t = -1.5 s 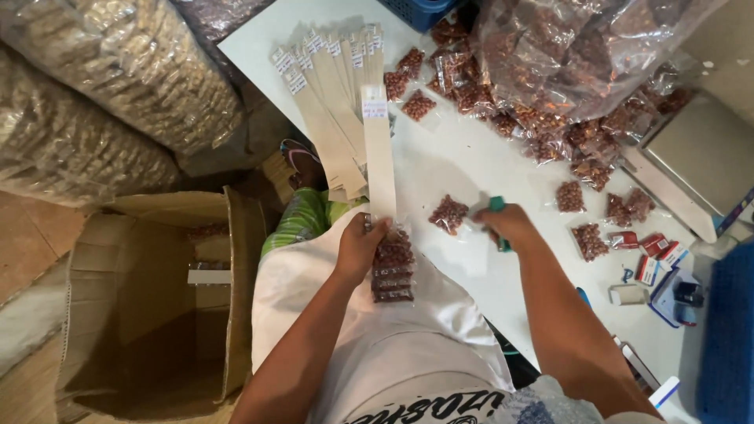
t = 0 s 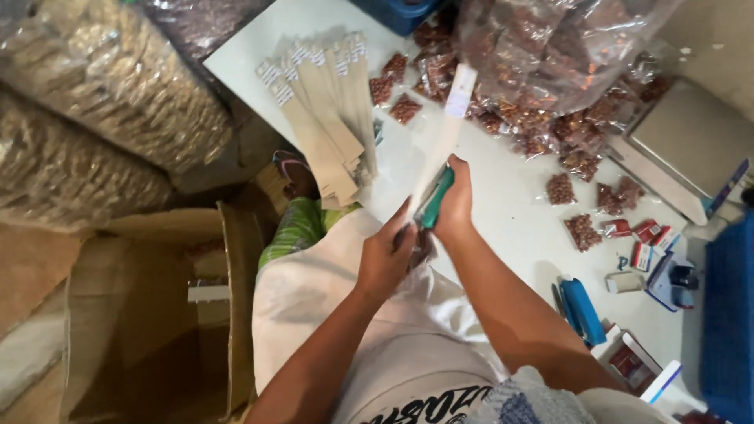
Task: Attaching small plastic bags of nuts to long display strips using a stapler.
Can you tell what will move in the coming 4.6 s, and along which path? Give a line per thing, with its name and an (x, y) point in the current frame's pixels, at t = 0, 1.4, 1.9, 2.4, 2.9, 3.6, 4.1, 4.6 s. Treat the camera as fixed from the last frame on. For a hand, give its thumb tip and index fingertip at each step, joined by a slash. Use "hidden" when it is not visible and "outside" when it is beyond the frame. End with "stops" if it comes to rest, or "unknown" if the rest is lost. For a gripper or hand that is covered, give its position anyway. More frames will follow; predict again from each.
green stapler: (436, 198) (428, 191) (515, 199) (528, 226) (529, 199) (422, 194) (416, 194) (505, 208)
long labelled cardboard display strip: (432, 167) (402, 190) (390, 204) (364, 206) (367, 213) (390, 203) (404, 202) (359, 217)
small red staple box: (616, 227) (616, 227) (616, 227) (556, 230) (508, 232) (500, 235) (500, 235) (508, 250)
small bag of nuts: (561, 188) (413, 237) (401, 242) (378, 240) (385, 246) hidden hidden hidden
small bag of nuts: (582, 232) (582, 232) (582, 232) (525, 239) (473, 267) stops
small bag of nuts: (609, 199) (609, 199) (609, 199) (542, 203) (477, 218) stops
small bag of nuts: (629, 192) (629, 192) (629, 192) (558, 187) (487, 194) (392, 237) (384, 236) (376, 235)
left hand: (411, 232)/(409, 208) (391, 224)/(391, 206) (387, 225)/(387, 223) (369, 215)/(366, 214) (373, 217)/(368, 221) (381, 216)/(387, 213) (399, 226)/(399, 200) (359, 216)/(356, 219)
right hand: (448, 157)/(436, 180) (434, 149)/(425, 168) (498, 186)/(506, 185) (515, 234)/(536, 194) (512, 195)/(519, 201) (403, 210)/(403, 202) (444, 148)/(428, 173) (493, 220)/(508, 221)

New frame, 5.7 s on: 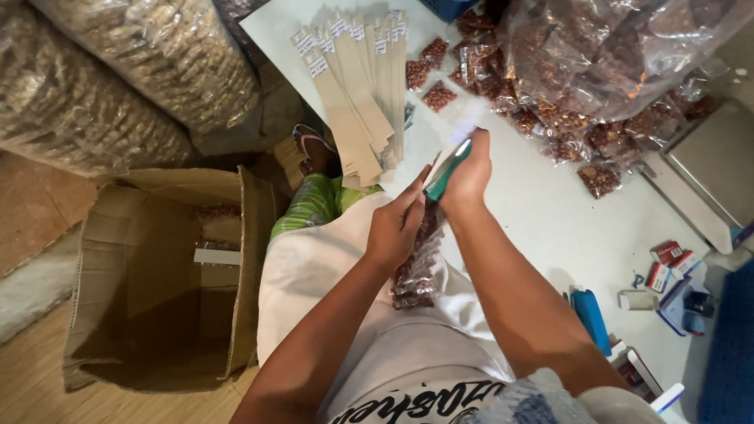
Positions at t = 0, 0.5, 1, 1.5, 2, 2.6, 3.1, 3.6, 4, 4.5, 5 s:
green stapler: (447, 172) (516, 222) (491, 206) (468, 172) (447, 158) (474, 106) (480, 138) (461, 137) (444, 133) (509, 177) (567, 215)
long labelled cardboard display strip: (429, 194) (395, 193) (413, 194) (423, 193) (426, 194) (388, 219) (404, 217) (411, 209) (417, 198) (405, 209) (170, 230)
small bag of nuts: (487, 265) (487, 265) (441, 235) (427, 204) (408, 202) (391, 201) hidden hidden hidden hidden hidden
small bag of nuts: (438, 97) (438, 97) (438, 97) (438, 97) (438, 97) (438, 97) (442, 180) (414, 180) (408, 188) (401, 200) hidden
left hand: (418, 200)/(423, 172) (395, 184)/(390, 191) (414, 179)/(412, 175) (415, 172)/(417, 160) (417, 185)/(423, 157) (382, 171)/(377, 172) (400, 167)/(396, 160) (402, 156)/(407, 152) (414, 159)/(419, 132) (402, 180)/(397, 174) (142, 221)/(128, 233)
right hand: (470, 124)/(450, 148) (500, 242)/(510, 235) (464, 216)/(463, 211) (446, 171)/(451, 168) (480, 118)/(463, 121) (445, 125)/(467, 126) (455, 162)/(449, 137) (435, 136)/(439, 132) (474, 90)/(447, 114) (499, 162)/(511, 155) (564, 207)/(570, 200)

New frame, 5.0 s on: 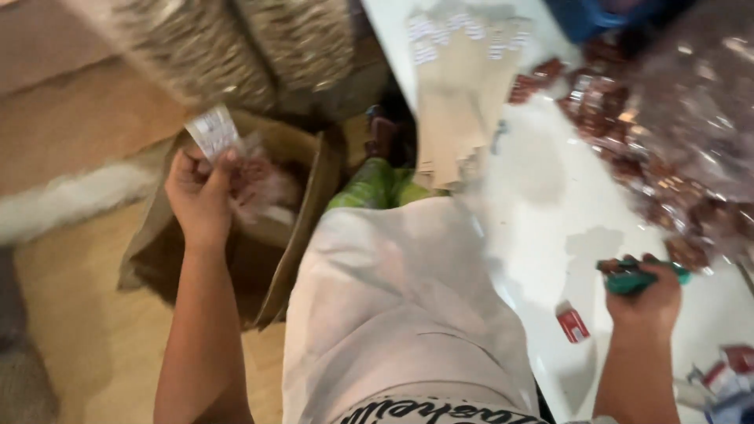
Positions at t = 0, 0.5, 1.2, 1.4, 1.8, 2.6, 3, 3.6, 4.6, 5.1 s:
green stapler: (639, 277) (675, 233) (605, 248) (606, 275) (534, 237) (535, 222) (564, 205) (536, 202) (544, 208) (537, 193)
long labelled cardboard display strip: (242, 171) (282, 190) stops
long labelled cardboard display strip: hidden hidden (455, 115) (452, 120) (439, 122) (495, 168) (517, 108) (559, 124) (515, 121) (589, 120)
small bag of nuts: hidden hidden hidden (524, 219) (519, 218) (484, 249) (496, 231) (483, 238) hidden hidden
small bag of nuts: hidden hidden hidden (582, 216) (582, 216) (582, 216) (582, 216) (582, 216) (482, 231) (486, 235)
left hand: (231, 157)/(218, 165) (440, 152)/(417, 145) (444, 150)/(437, 149) (440, 167)/(440, 158) (430, 202)/(434, 189) (479, 221)/(484, 214) (488, 210)/(489, 195) (484, 219)/(484, 208) (488, 200)/(492, 207) (503, 210)/(510, 188)
right hand: (638, 268)/(647, 263) (662, 243)/(678, 221) (612, 264)/(616, 226) (608, 286)/(618, 242) (532, 252)/(539, 231) (495, 232)/(510, 223) (567, 173)/(555, 186) (520, 198)/(538, 195) (510, 209)/(518, 208) (573, 155)/(550, 169)

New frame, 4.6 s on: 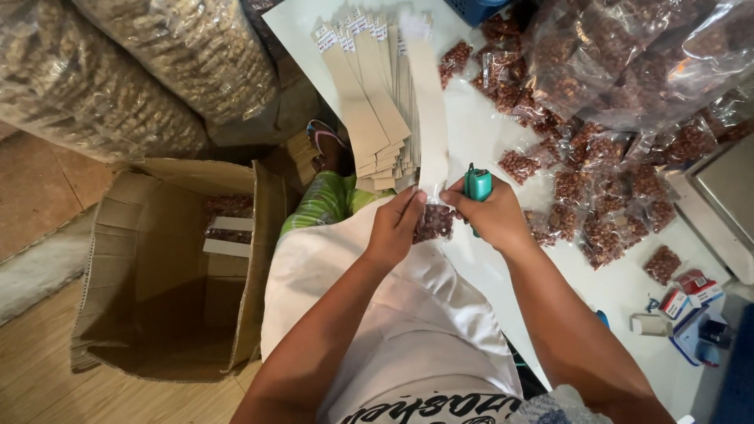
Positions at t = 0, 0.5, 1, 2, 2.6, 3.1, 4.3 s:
green stapler: (477, 187) (466, 175) (467, 168) (474, 172) (460, 172) (535, 157) (463, 183)
long labelled cardboard display strip: (429, 112) (491, 97) (386, 144) (440, 90) (506, 93) (398, 153) (501, 122)
small bag of nuts: (431, 169) (431, 169) (431, 169) (435, 214) (419, 231) (407, 243) hidden
small bag of nuts: (434, 221) (437, 224) (397, 230) hidden hidden hidden hidden
small bag of nuts: (517, 165) (517, 165) (517, 165) (517, 165) (517, 165) (497, 168) hidden
left hand: (423, 193)/(430, 198) (436, 200)/(438, 177) (393, 203)/(390, 196) (420, 194)/(427, 192) (433, 203)/(435, 170) (407, 214)/(397, 215) (439, 212)/(444, 176)
right hand: (446, 196)/(454, 193) (488, 132)/(472, 150) (453, 182)/(468, 177) (449, 180)/(453, 173) (478, 123)/(458, 146) (517, 173)/(524, 171) (496, 140)/(465, 165)

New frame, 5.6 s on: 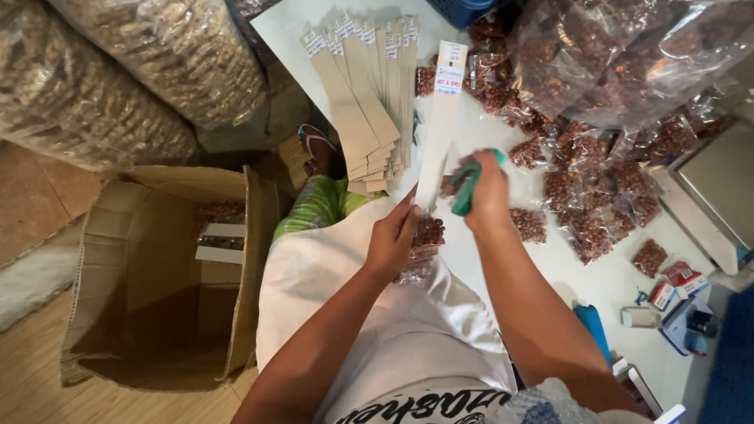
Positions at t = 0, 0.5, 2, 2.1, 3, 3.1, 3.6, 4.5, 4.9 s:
green stapler: (470, 184) (506, 200) (449, 185) (458, 193) (456, 197) (461, 193) (454, 179) (439, 182) (457, 177)
long labelled cardboard display strip: (437, 147) (438, 190) (450, 169) (432, 183) (423, 182) (425, 182) (441, 183) (396, 193) (403, 192)
small bag of nuts: (428, 232) (438, 256) hidden hidden hidden hidden hidden hidden hidden
small bag of nuts: (529, 225) (529, 225) (529, 225) (529, 225) (416, 232) (416, 232) hidden hidden hidden
small bag of nuts: (560, 187) (560, 187) (560, 187) (560, 187) (560, 187) (560, 187) (560, 187) (399, 213) (403, 217)
left hand: (416, 214)/(419, 192) (431, 232)/(432, 221) (425, 217)/(429, 188) (416, 220)/(421, 208) (408, 195)/(414, 191) (408, 195)/(413, 187) (424, 207)/(429, 184) (386, 190)/(394, 183) (397, 191)/(396, 181)
right hand: (471, 153)/(458, 168) (492, 187)/(493, 194) (471, 146)/(448, 159) (454, 171)/(454, 175) (429, 202)/(440, 205) (445, 188)/(447, 191) (476, 136)/(456, 143) (418, 194)/(424, 191) (443, 161)/(441, 163)

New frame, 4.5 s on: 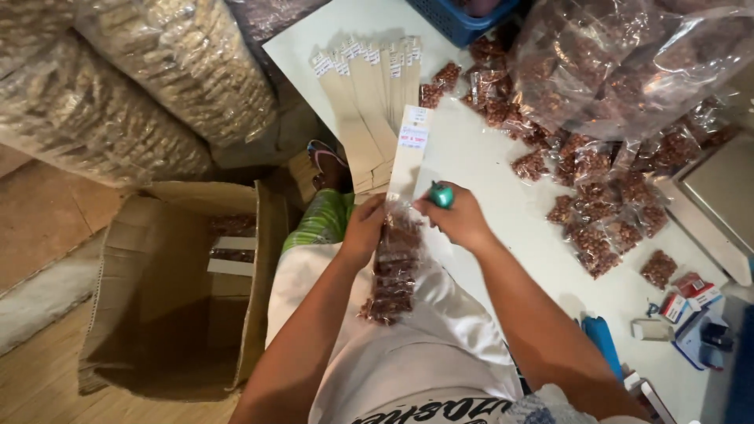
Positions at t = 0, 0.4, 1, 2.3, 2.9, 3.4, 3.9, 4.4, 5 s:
green stapler: (441, 196) (458, 190) (484, 190) (452, 193) (464, 177) (525, 171) (448, 166) (439, 154) (487, 260)
long labelled cardboard display strip: (399, 206) (406, 205) (423, 207) (414, 223) (420, 225) (398, 229) (410, 225) (414, 221) (398, 209)
small bag of nuts: (401, 226) (404, 230) (443, 264) hidden hidden hidden hidden hidden hidden
small bag of nuts: (529, 166) (529, 166) (529, 166) (529, 166) (529, 166) (502, 158) (410, 205) (401, 195) (391, 185)
left hand: (389, 204)/(397, 197) (400, 204)/(399, 194) (410, 234)/(414, 215) (407, 200)/(410, 194) (424, 205)/(424, 198) (391, 186)/(387, 187) (402, 176)/(404, 171) (411, 178)/(412, 162) (388, 156)/(384, 161)
right hand: (421, 207)/(426, 204) (445, 175)/(442, 177) (491, 165)/(483, 171) (432, 190)/(439, 197) (473, 140)/(459, 158) (508, 179)/(515, 178) (417, 177)/(426, 172) (461, 110)/(441, 131) (473, 268)/(465, 256)

